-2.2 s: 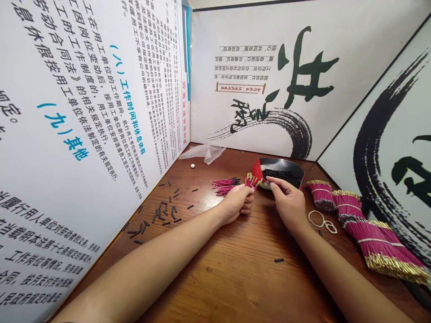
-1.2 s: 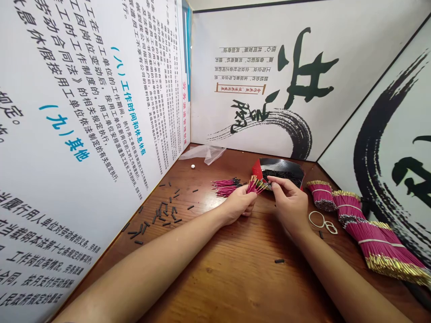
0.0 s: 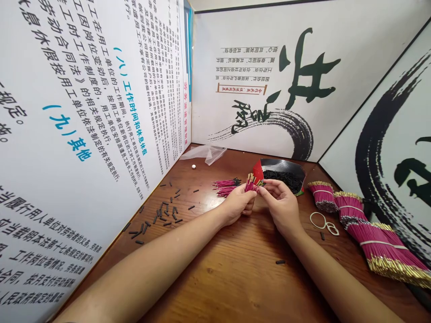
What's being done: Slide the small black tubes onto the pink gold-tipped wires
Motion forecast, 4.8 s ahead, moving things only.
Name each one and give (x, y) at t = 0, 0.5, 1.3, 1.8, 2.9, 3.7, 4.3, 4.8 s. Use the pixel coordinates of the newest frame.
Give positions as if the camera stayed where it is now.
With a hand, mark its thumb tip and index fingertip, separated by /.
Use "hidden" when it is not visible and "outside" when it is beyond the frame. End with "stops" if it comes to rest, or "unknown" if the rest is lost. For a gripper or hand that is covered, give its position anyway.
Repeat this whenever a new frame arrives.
small black tube: hidden (273, 183) (263, 182) (264, 183) (261, 184) hidden hidden hidden
left hand: (260, 194)/(256, 191) (259, 193)/(253, 192) (261, 193)/(254, 189) (262, 196)/(258, 192) (260, 194)/(258, 190) (257, 193)/(250, 191) (252, 191)/(247, 193) (252, 197)/(247, 192)
right hand: (258, 187)/(264, 182) (272, 182)/(273, 180) (270, 186)/(262, 182) (271, 186)/(265, 184) (260, 187)/(264, 182) (281, 187)/(275, 181) (270, 192)/(266, 193) (271, 193)/(266, 192)

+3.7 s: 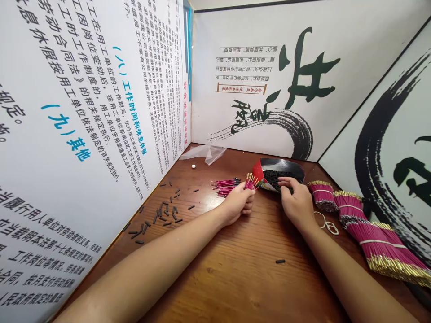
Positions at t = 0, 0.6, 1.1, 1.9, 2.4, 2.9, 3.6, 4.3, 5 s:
small black tube: hidden hidden hidden (267, 185) (264, 187) (265, 187) (259, 185) (258, 185) hidden
right hand: (281, 186)/(275, 180) (270, 191)/(265, 193) (271, 193)/(266, 191) (274, 188)/(270, 188) (268, 191)/(267, 190) (271, 189)/(269, 188) (258, 188)/(263, 183) (257, 188)/(261, 184) (280, 189)/(274, 185)

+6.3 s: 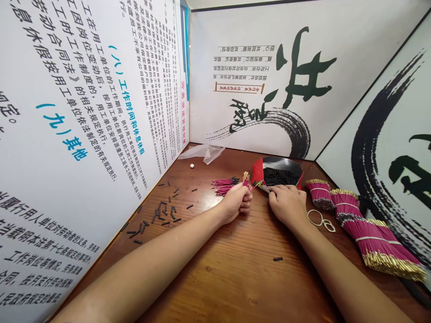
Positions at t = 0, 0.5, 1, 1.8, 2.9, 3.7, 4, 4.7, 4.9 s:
small black tube: hidden (266, 181) (262, 182) (263, 182) (257, 183) hidden hidden hidden hidden
right hand: (272, 192)/(267, 190) (271, 184)/(267, 182) (264, 183)/(264, 181) (266, 181)/(269, 181) (255, 186)/(261, 182) (274, 189)/(268, 187) (272, 192)/(269, 193) (272, 185)/(266, 185) (269, 187)/(264, 187)

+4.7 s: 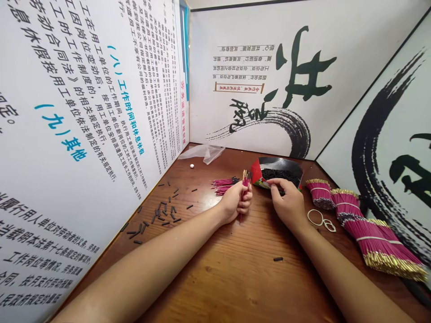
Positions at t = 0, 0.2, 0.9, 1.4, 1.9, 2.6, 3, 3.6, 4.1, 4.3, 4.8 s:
small black tube: (266, 182) (263, 184) (258, 186) (260, 185) (262, 184) (262, 185) (261, 186) (256, 184) (255, 185) (255, 185) hidden
left hand: (249, 190)/(249, 189) (248, 189)/(246, 187) (256, 193)/(254, 191) (257, 195)/(254, 190) (258, 194)/(252, 190) (257, 194)/(253, 191) (258, 195)/(254, 192) (255, 190)/(250, 190) (253, 191)/(248, 190) (253, 191)/(248, 190) (245, 188)/(249, 191)
right hand: (272, 185)/(266, 184) (269, 187)/(264, 187) (263, 186)/(259, 189) (266, 185)/(262, 186) (269, 185)/(264, 186) (269, 186)/(265, 187) (268, 186)/(264, 186) (255, 188)/(258, 185) (254, 191)/(256, 187) (254, 191)/(255, 187) (272, 189)/(267, 186)

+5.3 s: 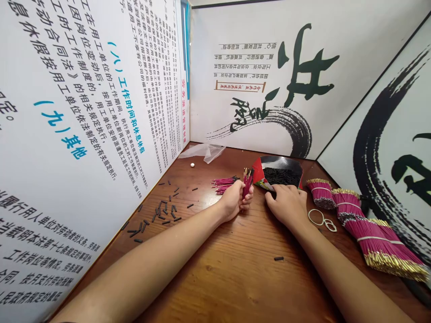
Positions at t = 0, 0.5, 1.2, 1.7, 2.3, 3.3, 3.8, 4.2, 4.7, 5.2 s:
small black tube: hidden hidden hidden (269, 178) (264, 179) (260, 182) (257, 182) (256, 183) hidden hidden
left hand: (246, 187)/(251, 191) (249, 189)/(249, 192) (252, 190)/(251, 189) (254, 194)/(253, 190) (258, 197)/(256, 190) (256, 193)/(256, 188) (256, 189)/(252, 189) (258, 188)/(254, 189) (255, 189)/(251, 189) (248, 185)/(256, 192)
right hand: (269, 192)/(269, 191) (269, 193)/(267, 190) (272, 187)/(270, 180) (271, 184)/(266, 177) (266, 180)/(266, 178) (258, 185)/(260, 184) (254, 187)/(258, 180) (254, 187)/(259, 184) (269, 183)/(269, 175) (269, 190)/(266, 191)

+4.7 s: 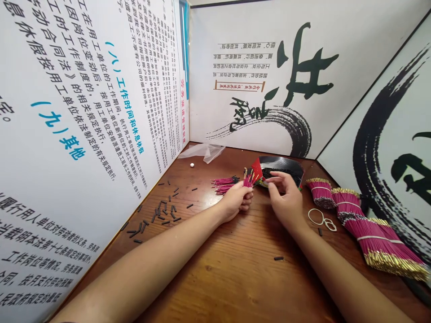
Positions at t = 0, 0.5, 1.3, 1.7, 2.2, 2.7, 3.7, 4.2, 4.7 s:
right hand: (269, 183)/(269, 175) (269, 189)/(266, 191) (271, 191)/(268, 188) (272, 191)/(268, 190) (272, 192)/(267, 190) (273, 191)/(267, 189) (272, 188)/(271, 178) (273, 182)/(269, 175) (269, 179)/(266, 175)

